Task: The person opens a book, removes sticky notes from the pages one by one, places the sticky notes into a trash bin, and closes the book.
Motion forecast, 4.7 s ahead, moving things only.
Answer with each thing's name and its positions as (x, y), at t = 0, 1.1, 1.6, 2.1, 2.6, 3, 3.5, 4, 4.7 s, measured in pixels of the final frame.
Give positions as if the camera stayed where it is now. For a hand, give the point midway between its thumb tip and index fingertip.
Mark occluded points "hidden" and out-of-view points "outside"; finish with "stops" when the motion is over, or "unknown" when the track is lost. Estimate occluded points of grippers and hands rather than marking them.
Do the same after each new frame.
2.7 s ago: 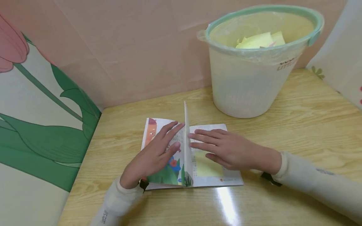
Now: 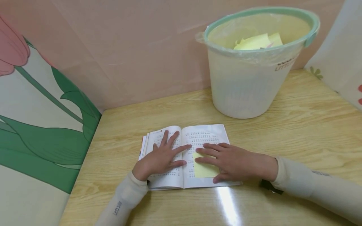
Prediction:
yellow square sticky note: (207, 165) (206, 163) (204, 160) (202, 157) (203, 155) (206, 151) (208, 146) (211, 135) hidden
right hand: (214, 170) (212, 166) (212, 161) (214, 159) (219, 154) (221, 148) (224, 141) (229, 133) unknown

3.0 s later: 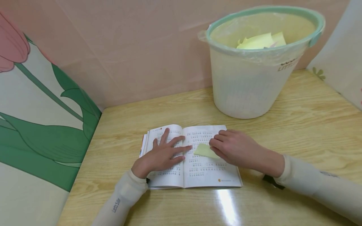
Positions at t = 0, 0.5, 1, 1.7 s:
yellow square sticky note: (207, 151) (209, 146) (212, 135) hidden
right hand: (222, 148) (225, 140) (230, 133) unknown

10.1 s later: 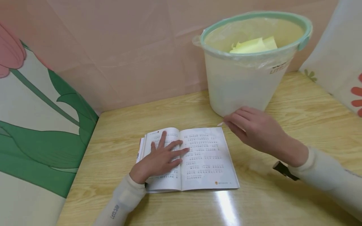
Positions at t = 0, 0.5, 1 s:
pink sticky note strip: (221, 124) (226, 109) hidden
right hand: (235, 123) (240, 108) unknown

